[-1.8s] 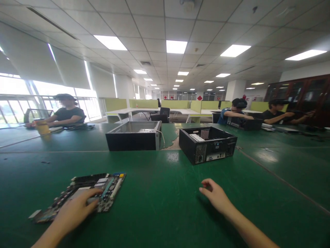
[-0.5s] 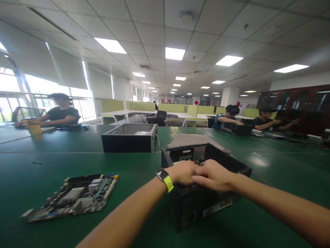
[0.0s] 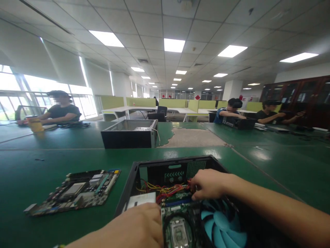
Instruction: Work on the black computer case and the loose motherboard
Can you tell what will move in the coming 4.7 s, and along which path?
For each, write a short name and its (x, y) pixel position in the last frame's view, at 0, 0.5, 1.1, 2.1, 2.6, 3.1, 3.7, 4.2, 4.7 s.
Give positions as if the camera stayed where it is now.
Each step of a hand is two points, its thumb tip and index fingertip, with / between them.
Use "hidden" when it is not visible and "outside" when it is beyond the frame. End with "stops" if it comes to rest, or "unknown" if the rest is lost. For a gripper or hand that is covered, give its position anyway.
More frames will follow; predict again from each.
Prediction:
black computer case with teal fan: (183, 214) (180, 218) stops
right hand: (194, 199)/(195, 192) (189, 206)/(184, 204) (192, 205)/(187, 199) (192, 202)/(188, 194) stops

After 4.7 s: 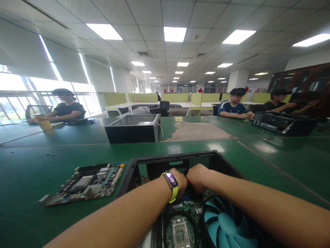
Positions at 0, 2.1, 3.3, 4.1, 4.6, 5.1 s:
black computer case with teal fan: (185, 211) (215, 158) (211, 136) stops
loose motherboard: (87, 184) (87, 184) (97, 186) (179, 218) (183, 224) (182, 226)
left hand: (178, 202)/(180, 193) (190, 179)/(175, 158) (120, 200)/(118, 187) unknown
right hand: (199, 193)/(193, 185) (164, 237)/(159, 224) (214, 158)/(203, 149) (188, 202)/(186, 197) (194, 213)/(190, 207) (196, 213)/(192, 213)

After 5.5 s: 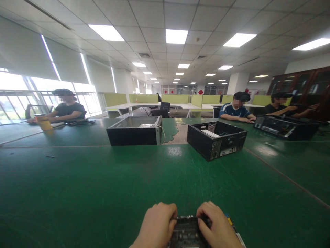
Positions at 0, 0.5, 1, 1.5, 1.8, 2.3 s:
loose motherboard: (190, 237) (191, 242) (191, 245) stops

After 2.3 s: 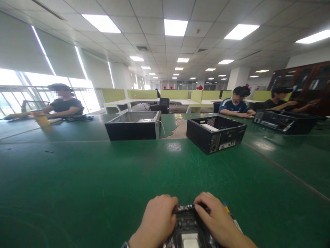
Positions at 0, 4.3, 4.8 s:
black computer case with teal fan: (216, 134) (225, 164) (204, 192)
loose motherboard: (190, 231) (52, 181) (52, 181)
left hand: (170, 215)/(175, 215) (223, 155)/(221, 156) (202, 234)/(189, 240)
right hand: (197, 205)/(196, 211) (216, 162)/(229, 167) (211, 177)/(214, 176)

